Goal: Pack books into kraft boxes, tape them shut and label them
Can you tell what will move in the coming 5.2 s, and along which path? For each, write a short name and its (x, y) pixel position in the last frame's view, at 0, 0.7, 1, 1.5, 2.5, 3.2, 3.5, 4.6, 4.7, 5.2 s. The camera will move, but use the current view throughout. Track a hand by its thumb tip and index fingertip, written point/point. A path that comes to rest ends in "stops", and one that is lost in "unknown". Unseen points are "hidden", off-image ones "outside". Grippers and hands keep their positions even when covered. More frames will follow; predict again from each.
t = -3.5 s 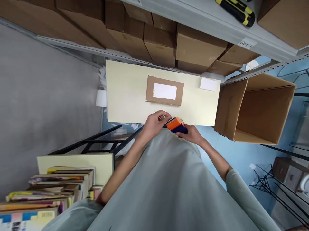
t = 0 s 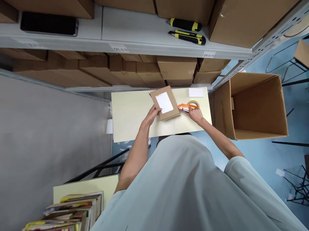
small kraft box with white label: (165, 103) (161, 117) (161, 116) (161, 116) (155, 112) (159, 114) (159, 114) stops
orange and blue tape dispenser: (189, 107) (174, 127) (193, 126) (184, 107) (180, 123) (190, 112) (186, 112) (167, 64) (157, 46) (137, 24)
left hand: (161, 108)/(160, 105) (157, 110)/(155, 111) (158, 110)/(156, 111) (158, 110)/(157, 110) (174, 117)/(175, 115) (176, 123)/(177, 121) (174, 122)/(177, 121) (166, 88)/(163, 70) (161, 75)/(155, 51) (157, 74)/(149, 52)
right hand: (186, 113)/(190, 109) (174, 133)/(177, 128) (192, 131)/(195, 127) (184, 112)/(187, 107) (177, 130)/(180, 125) (187, 116)/(192, 113) (184, 116)/(186, 115) (168, 75)/(170, 66) (160, 57)/(161, 48) (139, 26)/(139, 23)

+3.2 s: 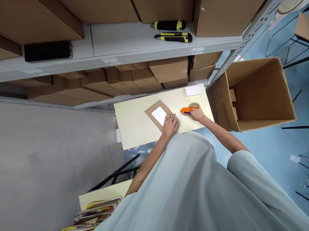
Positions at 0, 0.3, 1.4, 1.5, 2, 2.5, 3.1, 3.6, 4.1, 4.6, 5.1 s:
orange and blue tape dispenser: (190, 110) (186, 111) (158, 67) (145, 51) (122, 33) (127, 31) stops
left hand: (178, 123)/(178, 121) (176, 123)/(178, 121) (161, 91)/(154, 74) (153, 79)/(143, 57) (150, 78)/(139, 59) (158, 124)/(147, 121) (162, 127)/(157, 125) (162, 127)/(158, 125) (163, 126)/(160, 124) (163, 125)/(161, 124) (174, 128)/(173, 124)
right hand: (188, 115)/(192, 110) (184, 115)/(186, 114) (160, 78)/(161, 69) (149, 62)/(149, 53) (124, 36)/(124, 33) (179, 96)/(179, 94) (177, 115)/(179, 115) (177, 113)/(177, 111) (175, 111)/(175, 111) (171, 118)/(173, 114) (170, 108)/(166, 109)

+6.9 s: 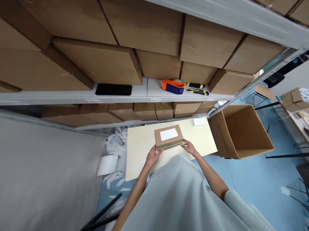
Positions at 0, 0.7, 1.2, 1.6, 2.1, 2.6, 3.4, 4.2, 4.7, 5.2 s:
small kraft box with white label: (169, 137) (220, 149) (247, 148) (253, 142) (254, 136) (238, 129) (243, 126) hidden hidden hidden
left hand: (163, 148)/(160, 143) (207, 151)/(205, 141) (232, 147)/(226, 139) (244, 140)/(239, 134) (249, 137)/(244, 131) (232, 128)/(229, 123) (235, 136)/(232, 134) (221, 172)/(219, 171) outside outside
right hand: (180, 144)/(180, 140) (234, 162)/(232, 158) (255, 163)/(251, 160) (258, 156)/(253, 155) (263, 145)/(259, 146) (241, 134)/(238, 135) (243, 135)/(239, 136) (236, 164)/(228, 163) outside outside

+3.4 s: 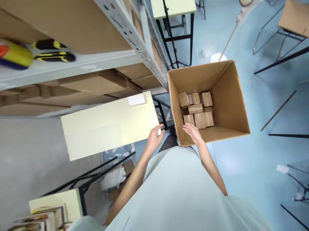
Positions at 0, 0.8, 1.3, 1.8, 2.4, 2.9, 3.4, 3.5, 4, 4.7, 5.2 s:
blue, white and yellow book: hidden outside outside outside outside outside outside outside outside outside (4, 173)
left hand: (163, 129)/(164, 124) (67, 197)/(74, 192) outside outside outside outside outside outside outside outside outside/(2, 182)
right hand: (188, 124)/(185, 124) (79, 194)/(90, 182) outside outside outside outside outside outside outside outside outside

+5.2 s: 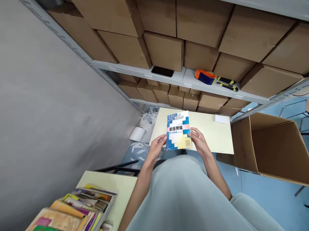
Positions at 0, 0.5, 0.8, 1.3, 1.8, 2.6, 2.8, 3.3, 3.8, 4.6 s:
blue, white and yellow book: (179, 130) (191, 125) (192, 126) (192, 124) (192, 130) (187, 121) (193, 120) (192, 125) (185, 122) (188, 128)
left hand: (167, 137)/(168, 136) (182, 127)/(179, 127) (183, 128)/(181, 127) (180, 127)/(179, 126) (178, 124)/(180, 123) (185, 126)/(181, 123) (191, 132)/(191, 127) (182, 127)/(181, 128) (180, 128)/(179, 127) (180, 133)/(182, 134)
right hand: (188, 134)/(189, 131) (202, 129)/(202, 127) (202, 130)/(201, 129) (197, 127)/(198, 126) (201, 125)/(202, 126) (198, 124)/(197, 121) (190, 125)/(189, 122) (201, 124)/(196, 122) (195, 124)/(195, 119) (198, 131)/(192, 129)

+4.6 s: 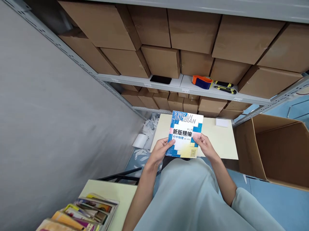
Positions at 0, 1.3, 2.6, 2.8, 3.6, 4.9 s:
blue, white and yellow book: (184, 134) (186, 129) (185, 123) (181, 135) (185, 124) (166, 122)
left hand: (176, 140)/(178, 140) (174, 133)/(177, 134) (173, 127)/(171, 125) (168, 125)/(169, 128) (180, 132)/(183, 130) (154, 141)/(154, 141)
right hand: (193, 137)/(188, 135) (190, 132)/(186, 127) (190, 126)/(188, 126) (190, 130)/(187, 127) (178, 121)/(175, 123) (198, 142)/(201, 144)

